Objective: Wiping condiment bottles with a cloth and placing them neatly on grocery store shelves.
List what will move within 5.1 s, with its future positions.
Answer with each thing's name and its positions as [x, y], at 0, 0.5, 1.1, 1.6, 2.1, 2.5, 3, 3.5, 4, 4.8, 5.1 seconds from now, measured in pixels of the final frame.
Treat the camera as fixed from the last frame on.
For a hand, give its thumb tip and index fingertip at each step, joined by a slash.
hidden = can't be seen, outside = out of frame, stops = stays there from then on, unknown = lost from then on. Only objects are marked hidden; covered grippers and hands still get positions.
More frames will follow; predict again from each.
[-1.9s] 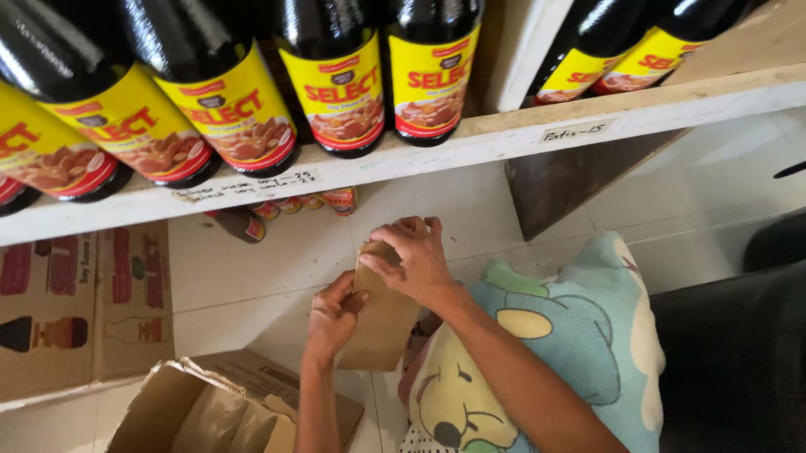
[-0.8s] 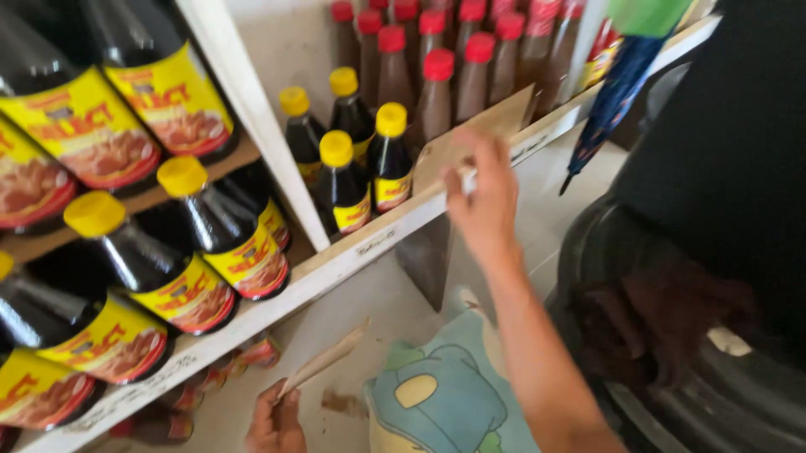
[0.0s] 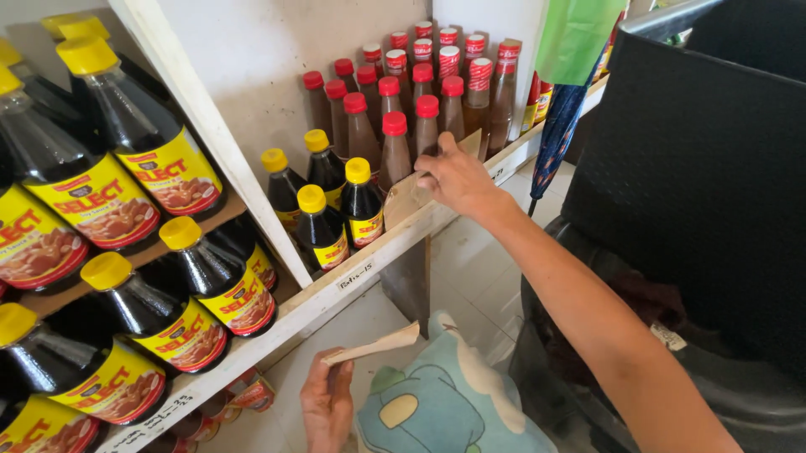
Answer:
long cardboard strip: [371, 345] [398, 313] [398, 278] [404, 278] [409, 270] [406, 274] [384, 283] [335, 287] [334, 325] [399, 361] [339, 296]
short cardboard piece: [426, 184] [424, 191] [423, 192] [421, 200] [419, 198] [417, 190] [428, 183] [448, 270] [494, 132] [435, 296] [451, 276]
left hand: [350, 364]/[347, 356] [370, 334]/[363, 314] [375, 295]/[369, 282] [377, 295]/[376, 285] [383, 288]/[378, 281] [381, 292]/[375, 287] [361, 292]/[351, 273] [315, 319]/[315, 313] [314, 364]/[309, 350] [360, 399]/[359, 372] [289, 373]/[279, 339]
right hand: [423, 187]/[420, 172] [425, 178]/[429, 171] [426, 179]/[433, 174] [419, 187]/[423, 180] [415, 191]/[419, 184] [416, 181]/[421, 174] [443, 159]/[447, 148] [457, 251]/[460, 245] [536, 175]/[525, 157] [455, 317]/[454, 295] [472, 267]/[482, 260]

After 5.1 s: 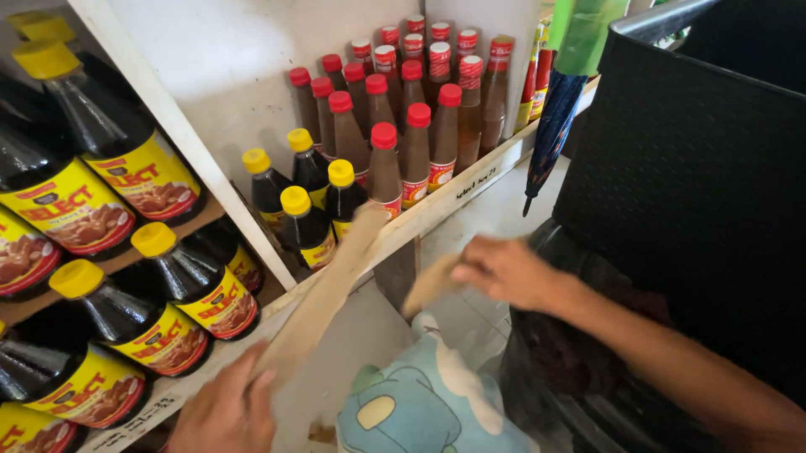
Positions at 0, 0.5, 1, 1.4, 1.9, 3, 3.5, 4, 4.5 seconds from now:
long cardboard strip: [322, 299] [385, 208] [393, 201] [393, 203] [393, 205] [390, 210] [391, 210] [389, 212] [382, 222]
short cardboard piece: [441, 277] [452, 281] [506, 221] [492, 205] [502, 176] [490, 163] [494, 173] [498, 186] [499, 157]
left hand: [270, 377]/[259, 343] [341, 246]/[352, 216] [347, 237]/[356, 201] [348, 233]/[358, 199] [348, 231]/[364, 197] [334, 242]/[367, 197] [339, 250]/[361, 202] [336, 264]/[358, 220] [313, 259]/[310, 244]
right hand: [459, 273]/[471, 265] [452, 277]/[464, 267] [483, 170]/[483, 132] [468, 157]/[477, 146] [452, 187]/[479, 117] [441, 189]/[457, 156] [450, 176]/[461, 156] [461, 176]/[475, 154] [455, 169]/[462, 154]

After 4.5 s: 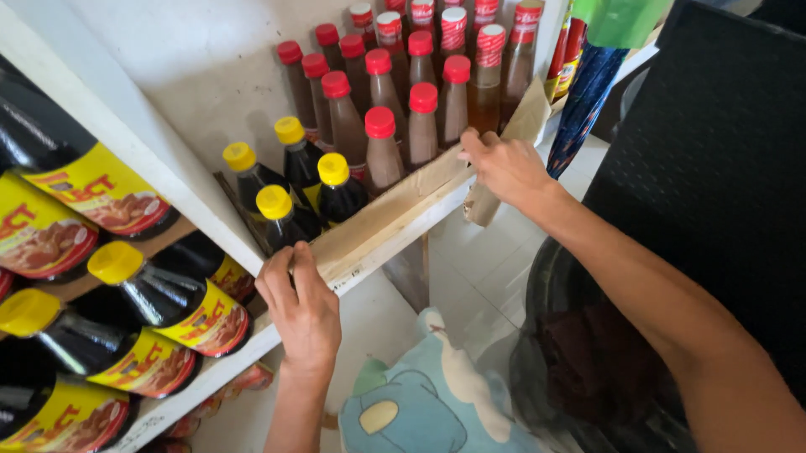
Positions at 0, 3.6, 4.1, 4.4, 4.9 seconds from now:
right hand: [465, 157]/[474, 141] [315, 403]/[331, 398] [328, 407]/[340, 397] [334, 410]/[347, 402] [329, 423]/[334, 412]

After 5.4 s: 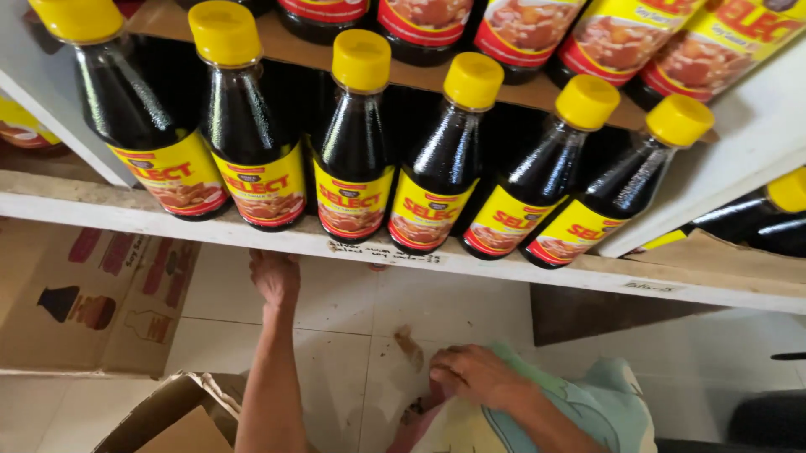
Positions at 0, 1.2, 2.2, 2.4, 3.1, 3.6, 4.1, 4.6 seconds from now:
red-capped fish sauce bottle: hidden hidden [271, 249] [275, 254] [283, 267] [282, 269] [289, 283] [309, 356]
red-capped fish sauce bottle: hidden [341, 308] [388, 358] stops
red-capped fish sauce bottle: hidden hidden [298, 245] [302, 248] [309, 258] [314, 264] [326, 289] [336, 351]
pair of red-capped fish sauce bottles: hidden hidden [332, 261] [332, 261] [332, 275] [331, 281] [350, 300] [365, 350]
left hand: [287, 252]/[269, 242] [351, 320]/[349, 304] [307, 269]/[290, 250] [310, 265]/[289, 242] [312, 247]/[308, 236] [316, 254]/[305, 241] [327, 289]/[315, 276] [350, 344]/[334, 340]
right hand: [433, 373]/[431, 366] [420, 378]/[416, 367] [375, 282]/[370, 261] [369, 275]/[360, 248] [349, 269]/[342, 241] [328, 279]/[322, 261] [353, 309]/[345, 297] [370, 344]/[361, 333]

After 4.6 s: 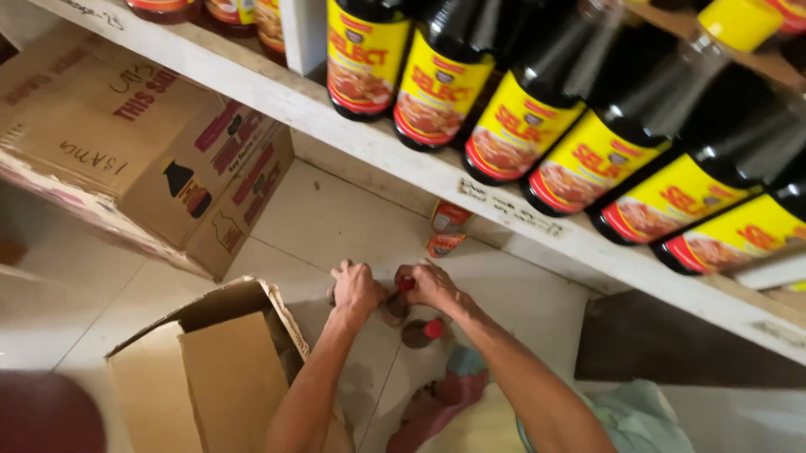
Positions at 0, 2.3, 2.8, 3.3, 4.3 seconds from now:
dark maroon cloth: hidden outside outside [644, 358] [569, 353]
red-capped fish sauce bottle: [340, 289] hidden hidden hidden [541, 309]
pair of red-capped fish sauce bottles: [401, 296] [498, 316] stops
right hand: [405, 295]/[399, 282] outside outside [689, 382]/[694, 345] [624, 330]/[579, 303]

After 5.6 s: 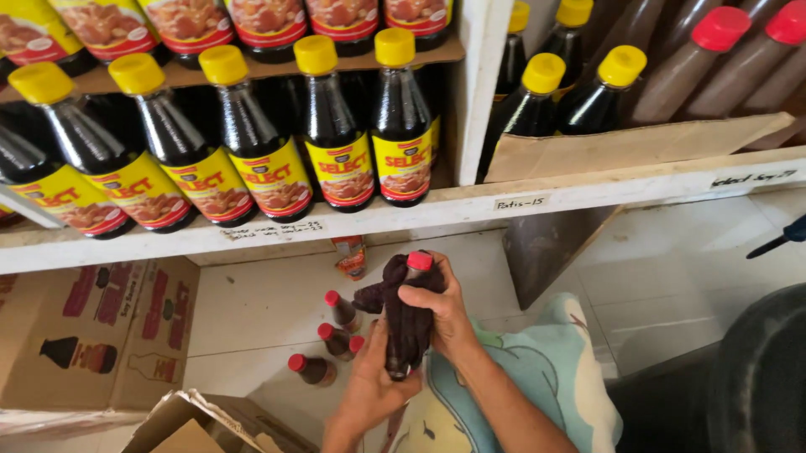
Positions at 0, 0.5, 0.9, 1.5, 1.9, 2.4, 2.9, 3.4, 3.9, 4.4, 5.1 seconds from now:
dark maroon cloth: [403, 308] [411, 297] [415, 304] [411, 313] [404, 313] [423, 281] [408, 295] [426, 292] [432, 296] [420, 336] [432, 312]
red-capped fish sauce bottle: [405, 321] [410, 322] [401, 333] [387, 360] [398, 330] [371, 356] [372, 365] [385, 335] [377, 316] [368, 285] [389, 282]
left hand: [419, 376]/[396, 306] [413, 370]/[398, 312] [409, 382]/[389, 308] [363, 401]/[399, 342] [400, 370]/[373, 309] [370, 405]/[373, 327] [381, 406]/[370, 330] [393, 385]/[366, 314] [402, 358]/[358, 289] [410, 321]/[345, 268] [393, 269]/[359, 239]
right hand: [403, 296]/[415, 258] [415, 278]/[427, 259] [420, 284]/[424, 260] [419, 303]/[405, 272] [403, 289]/[417, 269] [432, 275]/[428, 254] [391, 308]/[395, 282] [415, 282]/[426, 266] [429, 283]/[435, 265] [424, 295]/[396, 295] [429, 289]/[426, 270]

